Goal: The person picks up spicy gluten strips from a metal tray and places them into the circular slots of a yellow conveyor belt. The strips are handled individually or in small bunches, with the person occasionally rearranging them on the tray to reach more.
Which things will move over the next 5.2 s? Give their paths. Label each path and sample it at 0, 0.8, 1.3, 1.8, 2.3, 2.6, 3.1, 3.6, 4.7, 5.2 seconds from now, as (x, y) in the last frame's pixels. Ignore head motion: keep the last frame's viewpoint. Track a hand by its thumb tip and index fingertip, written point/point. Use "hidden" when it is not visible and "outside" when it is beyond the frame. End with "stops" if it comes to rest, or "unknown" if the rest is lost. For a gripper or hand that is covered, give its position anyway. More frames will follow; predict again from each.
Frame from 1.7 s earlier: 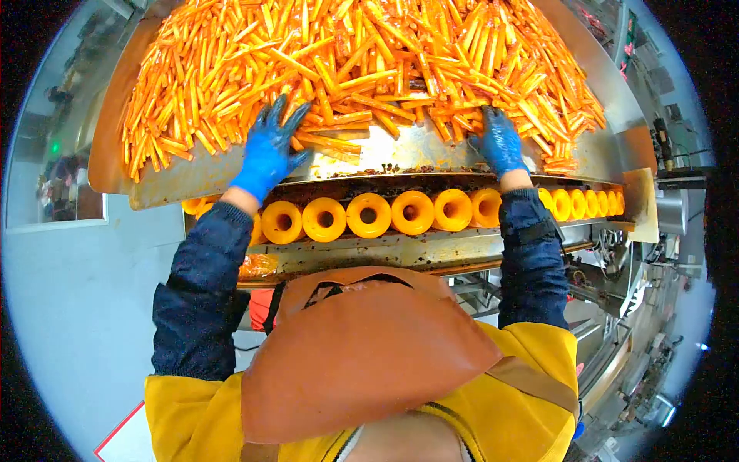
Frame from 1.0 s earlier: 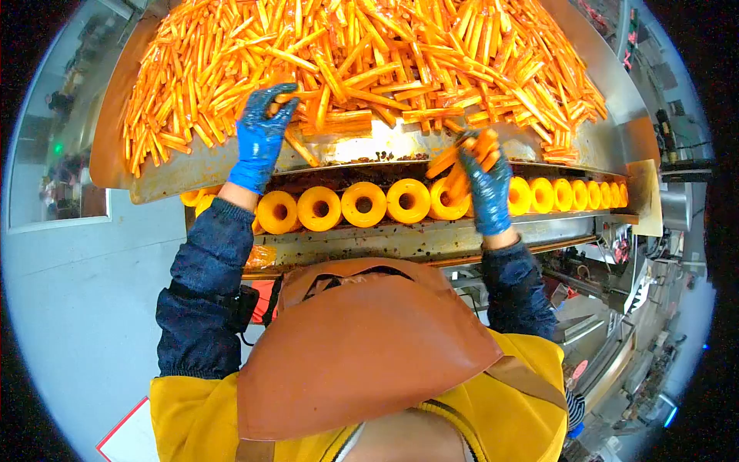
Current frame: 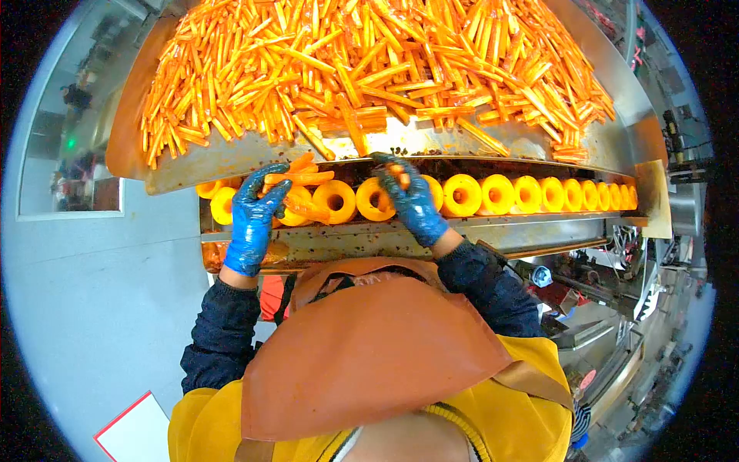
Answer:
bunch of orange gluten strips: (298, 185) (314, 207) (302, 199) (268, 209) (291, 204) (275, 204) hidden hidden hidden hidden
bunch of orange gluten strips: (359, 119) (359, 119) (359, 119) (359, 119) (359, 119) (359, 119) (362, 124) (387, 120) (386, 183) (375, 182)
left hand: (287, 186)/(283, 170) (321, 214)/(319, 193) (313, 216)/(308, 196) (273, 205)/(274, 192) (279, 206)/(284, 195) (276, 207)/(282, 196) (239, 147)/(235, 141) stops
right hand: (382, 178)/(381, 160) (333, 214)/(328, 190) (320, 234)/(312, 213) (348, 205)/(345, 179) (335, 219)/(331, 199) (348, 154)/(352, 140) (371, 128)/(367, 109) (392, 131)/(395, 112) (375, 190)/(387, 183) (368, 181)/(367, 181)

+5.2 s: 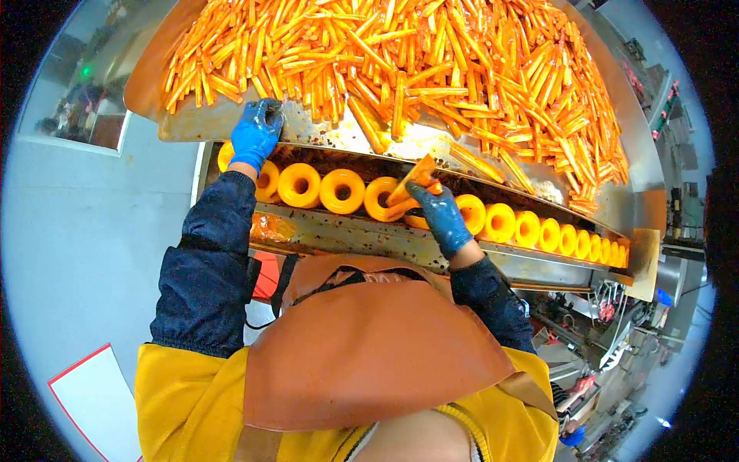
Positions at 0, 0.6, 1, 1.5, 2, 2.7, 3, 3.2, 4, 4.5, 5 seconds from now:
bunch of orange gluten strips: (416, 187) (431, 200) (432, 192) (438, 197) hidden hidden hidden hidden hidden hidden hidden
bunch of orange gluten strips: (477, 163) (477, 163) (477, 163) (477, 163) (466, 144) (510, 162) (476, 139) (479, 145) hidden hidden hidden
right hand: (410, 185)/(406, 184) (427, 201)/(425, 195) (425, 189)/(422, 177) (432, 186)/(428, 177) (471, 154)/(477, 140) (515, 178)/(521, 166) (485, 142)/(488, 125) (461, 139)/(468, 135) (397, 101)/(417, 90) (442, 125)/(437, 106) (441, 118)/(449, 96)

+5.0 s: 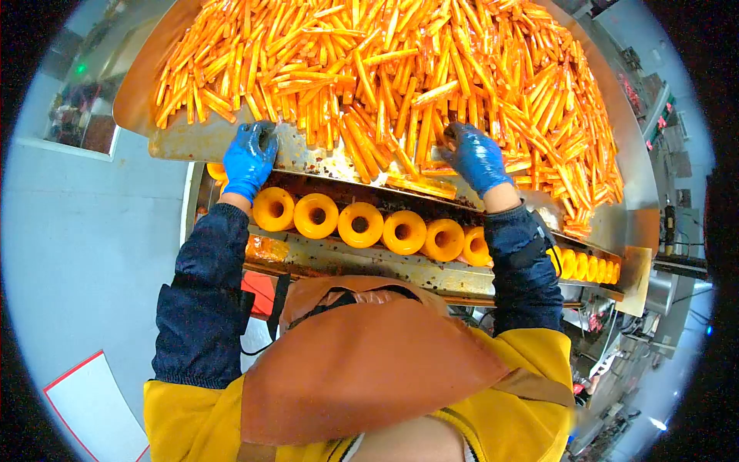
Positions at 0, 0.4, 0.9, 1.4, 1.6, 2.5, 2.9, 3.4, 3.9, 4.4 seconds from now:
bunch of orange gluten strips: (445, 129) (451, 131) (450, 150) (469, 235) (513, 244) (452, 239) hidden hidden hidden hidden
bunch of orange gluten strips: (420, 184) (420, 184) (420, 184) (420, 184) (420, 184) (420, 184) (420, 184) (413, 159) (386, 113) (363, 194)
bunch of orange gluten strips: hidden hidden hidden hidden hidden hidden hidden hidden (468, 134) (478, 232)
left hand: (273, 136)/(268, 125) (273, 137)/(268, 128) (275, 137)/(270, 126) (272, 138)/(269, 127) (272, 137)/(268, 126) (273, 136)/(268, 124) (310, 148)/(320, 117) (395, 145)/(409, 140) (401, 111)/(391, 105) (369, 186)/(369, 169)
right hand: (441, 148)/(451, 124) (444, 120)/(451, 119) (458, 169)/(460, 149) (460, 233)/(460, 228) (506, 241)/(507, 236) (451, 223)/(448, 209) (420, 200)/(432, 177) (515, 122)/(526, 132) (467, 145)/(475, 130) (467, 235)/(468, 228)

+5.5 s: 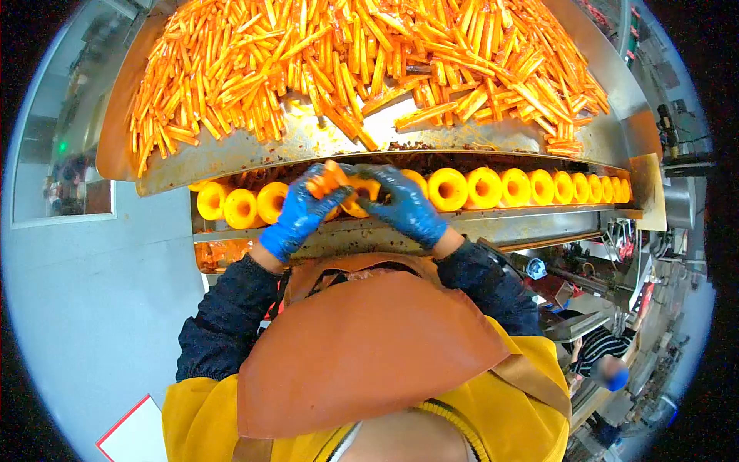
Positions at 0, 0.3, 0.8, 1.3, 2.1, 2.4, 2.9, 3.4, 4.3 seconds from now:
bunch of orange gluten strips: (330, 182) (313, 183) (294, 190) (258, 198) hidden hidden hidden hidden hidden
left hand: (346, 195)/(342, 188) (332, 194)/(333, 171) (311, 192)/(316, 174) (290, 187)/(291, 171) (299, 111)/(285, 81) (284, 104)/(281, 83) (283, 69)/(276, 43) (250, 36)/(262, 16) (259, 119)/(254, 98)
right hand: (362, 201)/(362, 170) (374, 201)/(373, 176) (384, 194)/(384, 175) (403, 191)/(403, 176) (411, 116)/(398, 96) (443, 82)/(440, 65) (490, 71)/(483, 60) outside/(402, 1) (484, 22)/(475, 18)

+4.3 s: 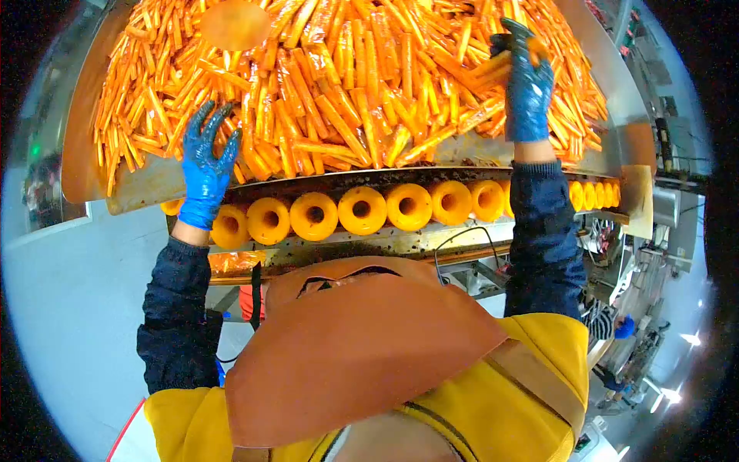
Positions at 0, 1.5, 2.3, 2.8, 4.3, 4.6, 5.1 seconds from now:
bunch of orange gluten strips: (503, 65) (459, 121) (485, 211) (416, 213) hidden hidden hidden
bunch of orange gluten strips: hidden hidden hidden hidden (404, 142) (411, 135) (454, 201)
left hand: (234, 133)/(227, 109) (244, 138)/(238, 122) stops
right hand: (514, 35)/(502, 25) (478, 124)/(474, 110) (469, 201)/(476, 187) (397, 209)/(400, 195) (418, 122)/(443, 112) (395, 124)/(415, 113) (440, 198)/(444, 188)

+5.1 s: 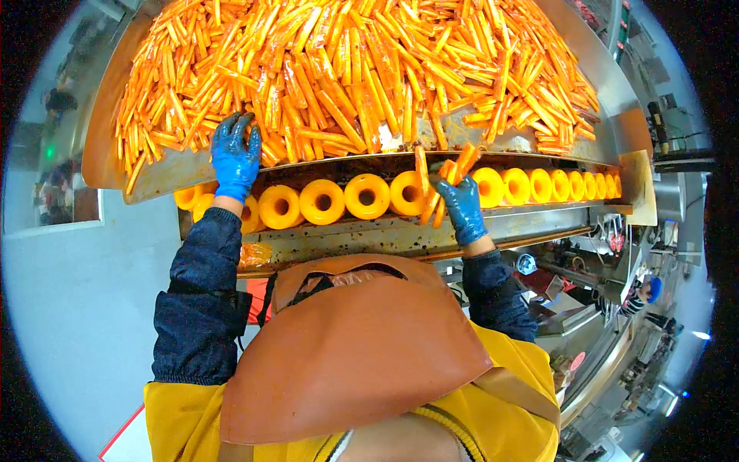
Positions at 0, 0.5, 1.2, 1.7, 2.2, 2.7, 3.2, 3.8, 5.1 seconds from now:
bunch of orange gluten strips: (446, 182) (455, 188) (504, 195) (450, 185) (451, 191) hidden hidden hidden hidden
bunch of orange gluten strips: hidden hidden hidden hidden hidden (379, 104) (344, 180) (298, 207) hidden
bunch of orange gluten strips: hidden hidden hidden hidden hidden (417, 96) (440, 169) (368, 195) hidden
left hand: (255, 130)/(250, 116) (255, 131)/(249, 117) (254, 129)/(250, 115) (254, 130)/(249, 116) (331, 142)/(355, 108) (370, 108)/(378, 88) (358, 187)/(362, 178) (312, 208)/(314, 198) (234, 133)/(225, 121)
right hand: (433, 181)/(437, 173) (437, 178)/(442, 169) (492, 183)/(494, 181) (438, 183)/(440, 170) (429, 181)/(434, 166) (404, 109)/(424, 105) (428, 174)/(426, 163) (365, 195)/(369, 174) (363, 121)/(359, 106)

